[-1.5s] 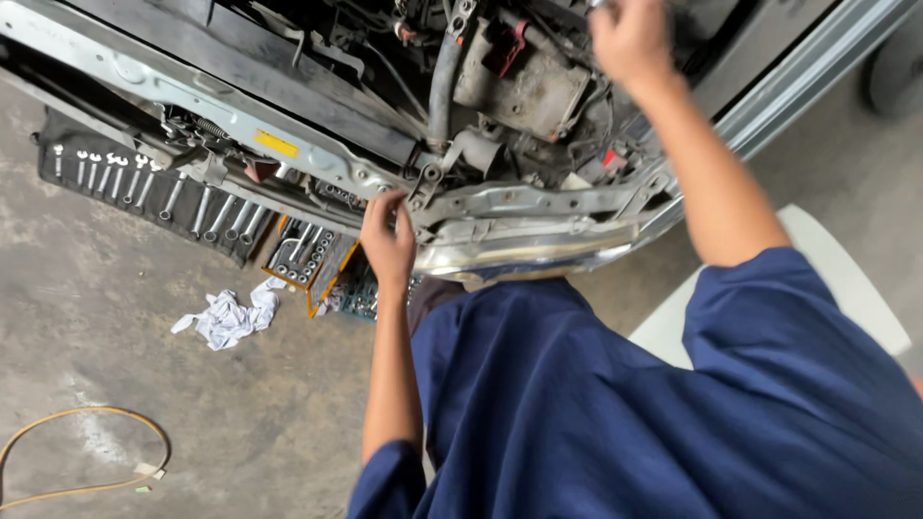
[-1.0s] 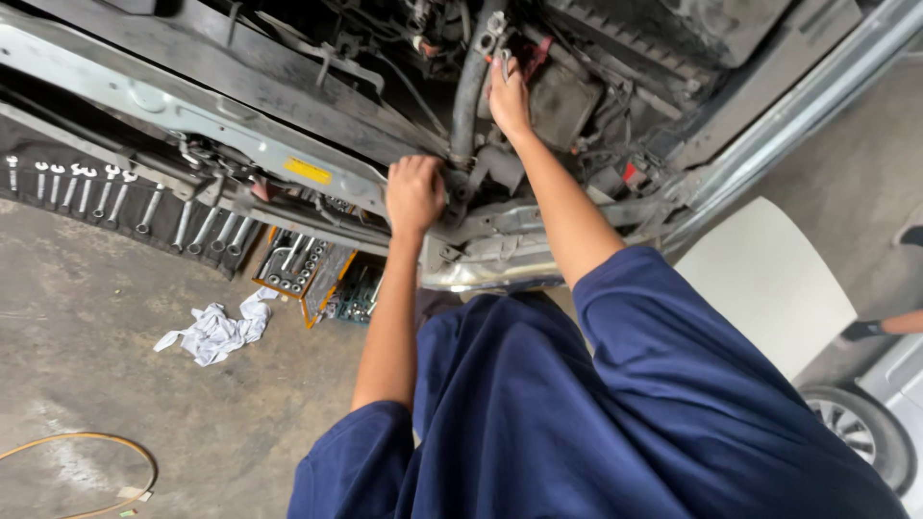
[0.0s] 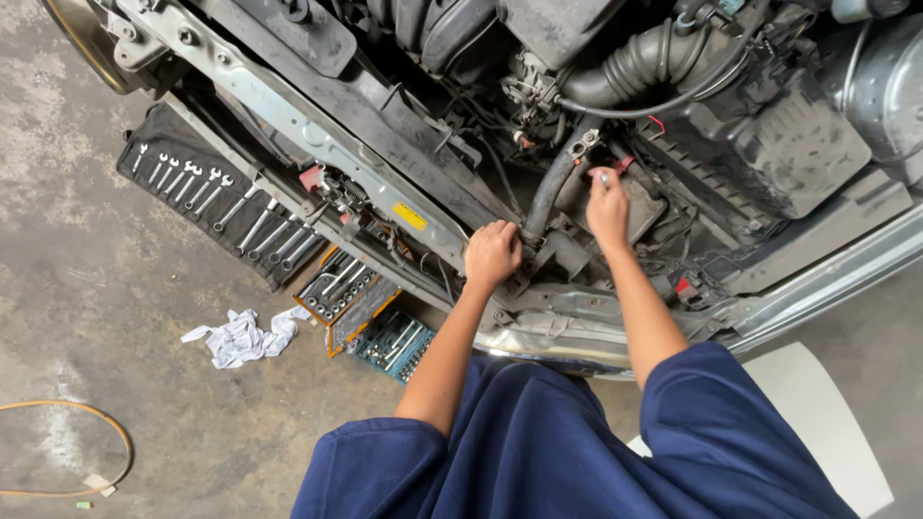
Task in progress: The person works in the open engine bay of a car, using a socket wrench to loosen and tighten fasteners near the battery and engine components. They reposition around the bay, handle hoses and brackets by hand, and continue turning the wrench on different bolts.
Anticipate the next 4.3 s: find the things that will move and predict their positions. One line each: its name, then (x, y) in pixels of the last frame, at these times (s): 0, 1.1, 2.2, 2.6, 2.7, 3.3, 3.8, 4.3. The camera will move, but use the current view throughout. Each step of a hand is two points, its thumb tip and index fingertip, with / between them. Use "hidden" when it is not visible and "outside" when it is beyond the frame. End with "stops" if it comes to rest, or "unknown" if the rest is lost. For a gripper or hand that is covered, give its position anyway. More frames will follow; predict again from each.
silver combination wrench: (604, 182) (818, 25) (778, 27) (792, 28) (792, 26) (798, 18) (797, 19) (798, 26)
left hand: (516, 239)/(512, 236) (501, 234)/(506, 229) (499, 231)/(501, 226) (500, 230)/(502, 225) (500, 230)/(502, 225) (502, 229)/(503, 225) (508, 232)/(507, 228) (516, 239)/(512, 235)
right hand: (599, 167)/(594, 168) (793, 20)/(803, 38) (768, 35)/(778, 25) (760, 33)/(785, 30) (768, 31)/(790, 26) (762, 24)/(791, 23) (766, 25)/(790, 17) (765, 35)/(791, 26)

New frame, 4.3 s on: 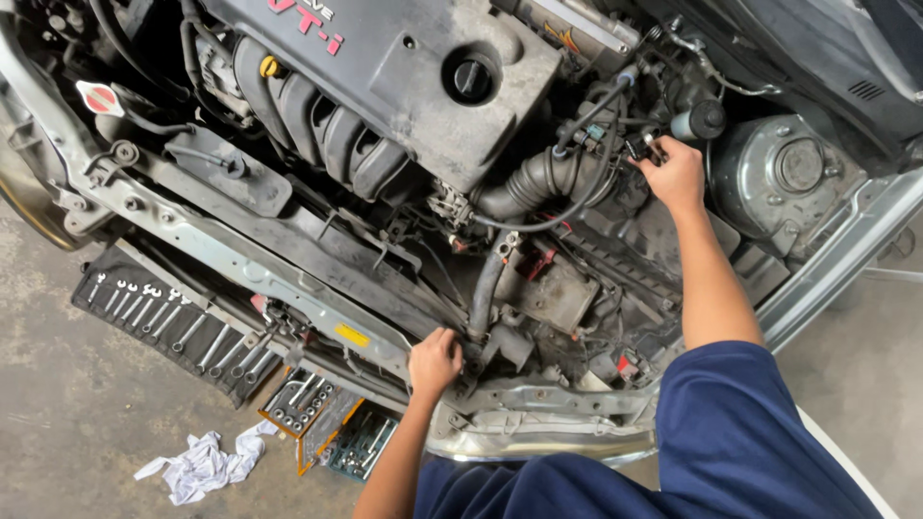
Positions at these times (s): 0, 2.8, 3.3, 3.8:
silver combination wrench: (655, 148) hidden (735, 384) (738, 387)
left hand: (457, 343)/(453, 340) (439, 348)/(446, 346) stops

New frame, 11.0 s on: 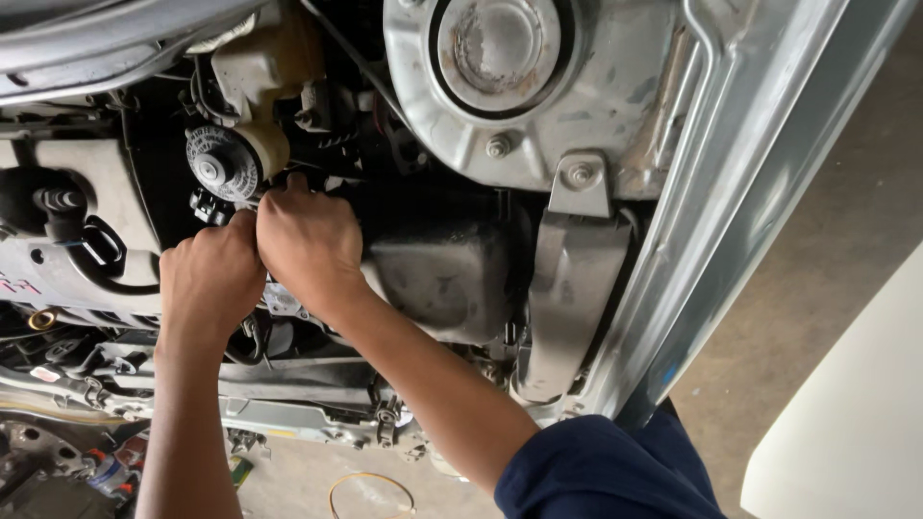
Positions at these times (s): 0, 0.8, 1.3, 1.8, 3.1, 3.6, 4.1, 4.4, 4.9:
silver combination wrench: (267, 206) (274, 192) (265, 174) (266, 180) (485, 461) hidden hidden hidden hidden
left hand: (246, 237)/(246, 236) (258, 228)/(254, 225) (244, 311)/(249, 303) (420, 460)/(411, 451) (454, 504)/(464, 500) (434, 501)/(439, 492) (429, 462)/(418, 448) (437, 458)/(421, 436) (434, 451)/(424, 426)
right hand: (278, 220)/(285, 223) (274, 198)/(280, 205) (258, 191)/(293, 175) (235, 209)/(240, 173) (487, 463)/(481, 457) (479, 423)/(458, 412) (478, 451)/(463, 446) (478, 442)/(463, 430) (483, 432)/(451, 419)

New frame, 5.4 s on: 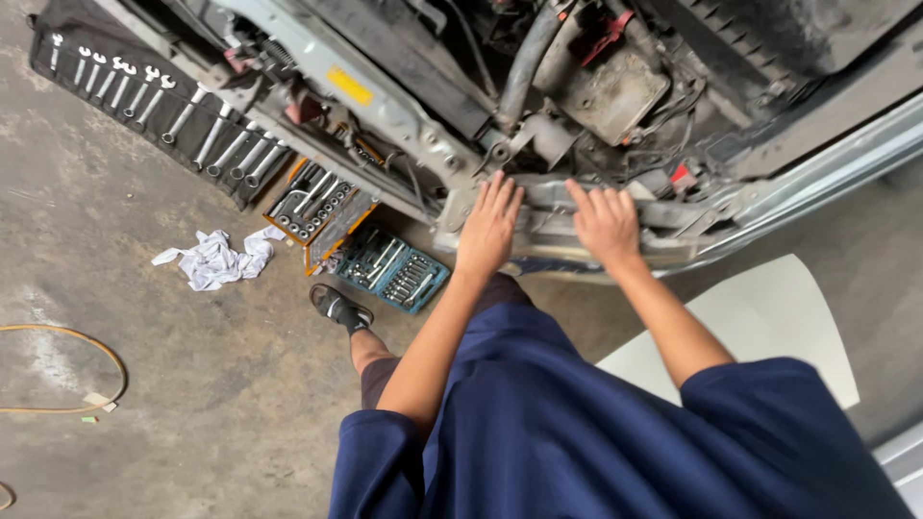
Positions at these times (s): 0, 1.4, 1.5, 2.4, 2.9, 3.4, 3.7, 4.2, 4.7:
left hand: (508, 222)/(519, 185) outside outside outside outside outside outside outside outside
right hand: (581, 208)/(571, 177) outside outside outside outside outside outside outside outside

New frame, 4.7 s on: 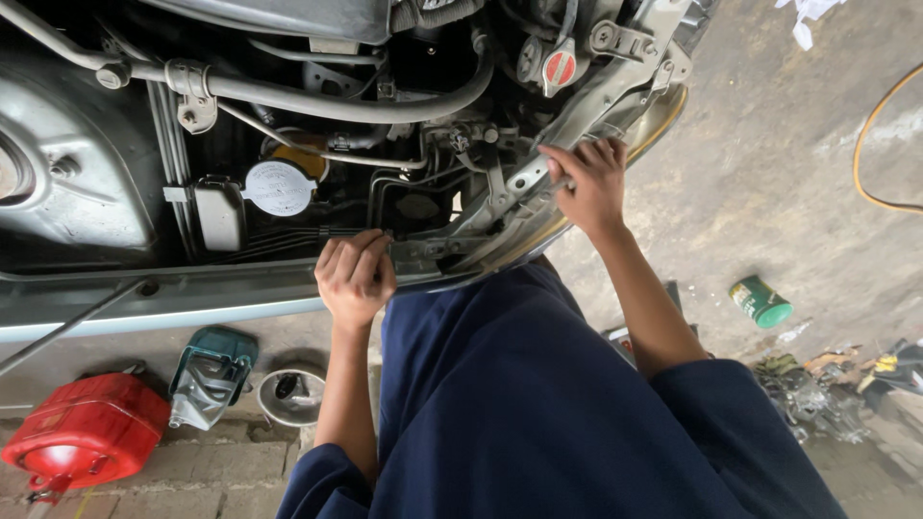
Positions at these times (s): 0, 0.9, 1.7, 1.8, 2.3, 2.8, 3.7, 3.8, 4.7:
silver combination wrench: (562, 180) (537, 135) (534, 123) (533, 127) (525, 126) hidden hidden hidden hidden
left hand: (375, 246)/(385, 237) (385, 259)/(384, 248) (404, 64)/(393, 37) (444, 99)/(436, 80) (489, 82)/(480, 57) outside outside outside (754, 71)/outside
right hand: (553, 164)/(544, 153) (518, 124)/(538, 138) (517, 125)/(534, 132) (517, 124)/(532, 131) (515, 140)/(521, 142) (512, 137)/(518, 132) (519, 142)/(529, 132) (520, 140)/(528, 132) (525, 135)/(537, 135)

